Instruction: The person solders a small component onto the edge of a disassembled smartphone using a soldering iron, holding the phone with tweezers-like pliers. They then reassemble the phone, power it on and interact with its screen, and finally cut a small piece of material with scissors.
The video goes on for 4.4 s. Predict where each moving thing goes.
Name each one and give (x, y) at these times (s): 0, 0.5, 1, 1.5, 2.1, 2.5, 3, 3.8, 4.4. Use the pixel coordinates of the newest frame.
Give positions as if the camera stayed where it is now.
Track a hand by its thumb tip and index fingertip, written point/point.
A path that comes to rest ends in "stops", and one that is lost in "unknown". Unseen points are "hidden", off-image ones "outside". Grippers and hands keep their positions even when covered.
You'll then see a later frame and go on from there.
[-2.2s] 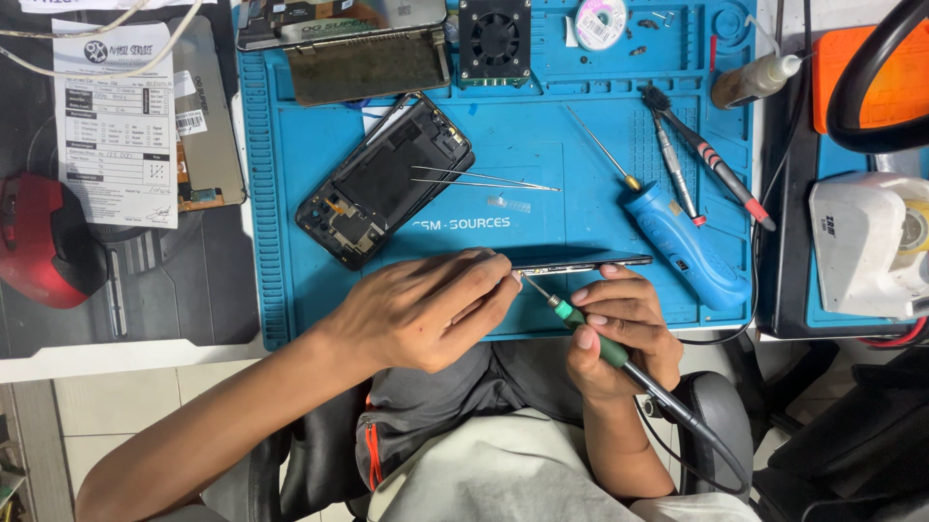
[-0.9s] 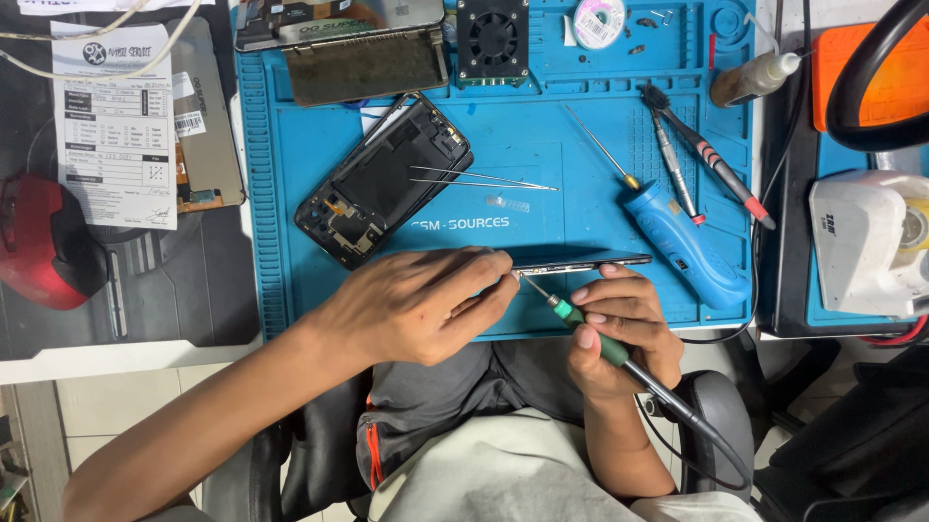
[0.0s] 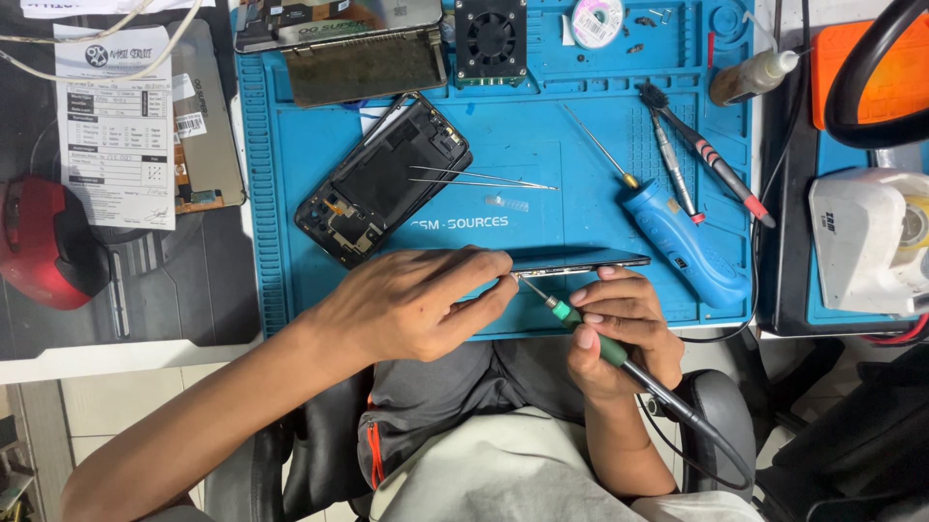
right hand: (581, 323)/(603, 320) (581, 325)/(603, 322) (581, 326)/(603, 321) (580, 324)/(602, 322) (587, 338)/(616, 310) (581, 331)/(614, 301) stops

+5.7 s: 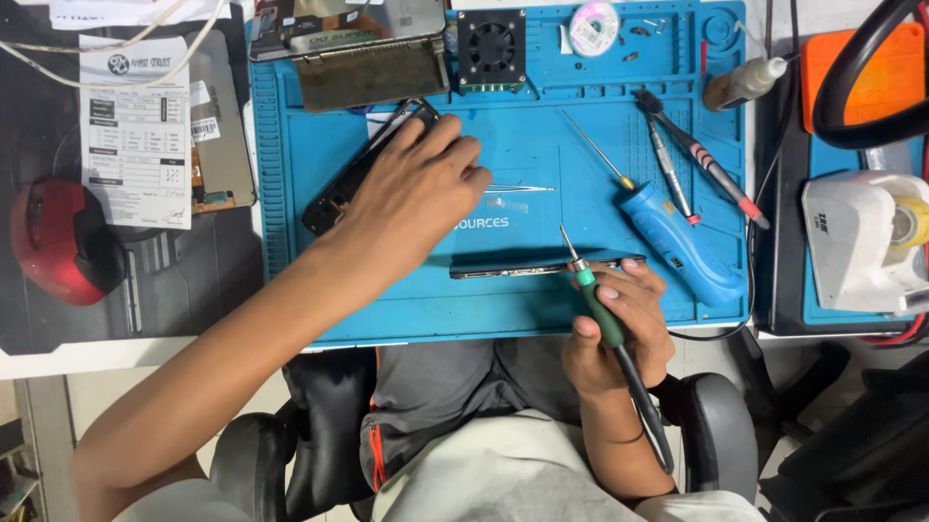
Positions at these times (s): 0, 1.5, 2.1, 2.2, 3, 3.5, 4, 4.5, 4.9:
green-handled soldering iron: (608, 328) (616, 347) (611, 348) stops
metal tweezers: (486, 187) (435, 285) stops
left hand: (442, 197)/(460, 183) (469, 266)/(469, 262) stops
right hand: (579, 319)/(609, 292) (590, 326)/(608, 316) stops

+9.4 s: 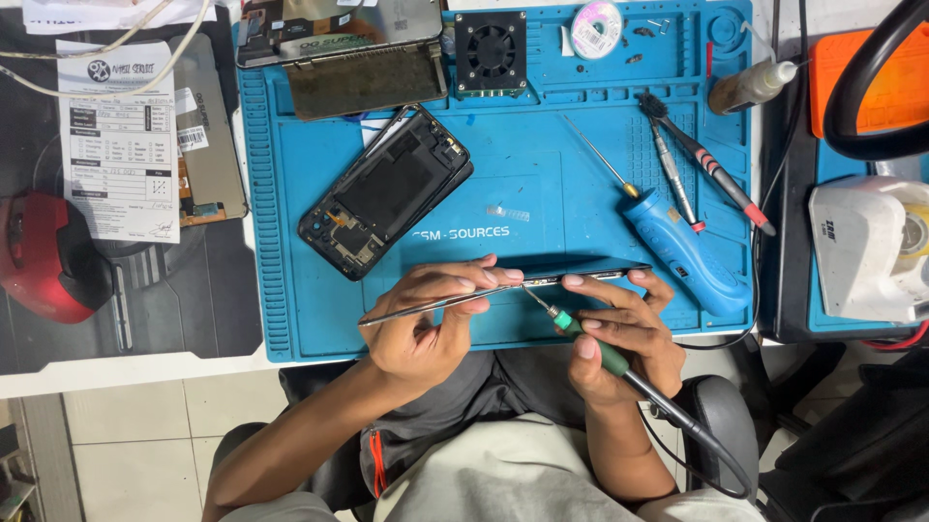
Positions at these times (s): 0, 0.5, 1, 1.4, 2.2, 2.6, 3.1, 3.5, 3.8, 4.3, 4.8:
metal tweezers: (437, 303) (437, 304) (436, 303) (437, 306) (437, 306) (440, 307) (442, 307) (443, 308) (446, 317) stops

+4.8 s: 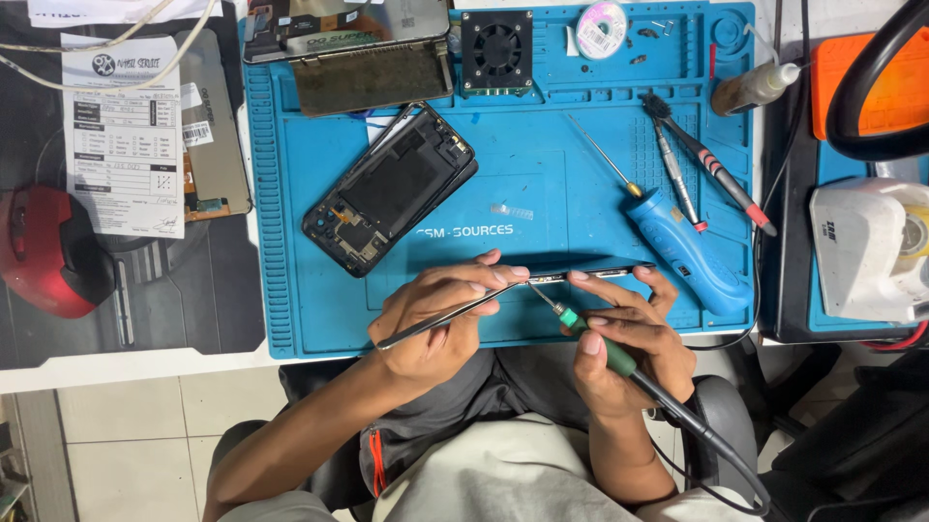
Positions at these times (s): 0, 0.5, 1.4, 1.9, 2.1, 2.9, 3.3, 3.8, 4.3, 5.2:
green-handled soldering iron: (617, 358) (617, 358) (618, 356) (618, 357) (617, 358) (617, 357) (616, 358) (617, 355) (645, 328) (637, 323)
metal tweezers: (447, 315) (448, 316) (451, 318) (452, 318) (454, 322) (453, 321) (453, 323) (454, 321) (442, 309) (498, 274)
left hand: (487, 283)/(480, 273) (491, 283)/(481, 275) (493, 287)/(484, 275) (496, 288)/(486, 277) (496, 288)/(486, 280) (500, 289)/(487, 283) (504, 293)/(491, 282) (498, 289)/(487, 283) (485, 286)/(476, 279) (483, 285)/(475, 260)
right hand: (586, 326)/(606, 322) (584, 325)/(607, 322) (586, 323)/(606, 321) (583, 319)/(607, 321) (582, 318)/(602, 320) (583, 318)/(604, 318) (580, 320)/(601, 322) (586, 319)/(607, 320) (617, 318)/(636, 291) (607, 297)/(624, 276)

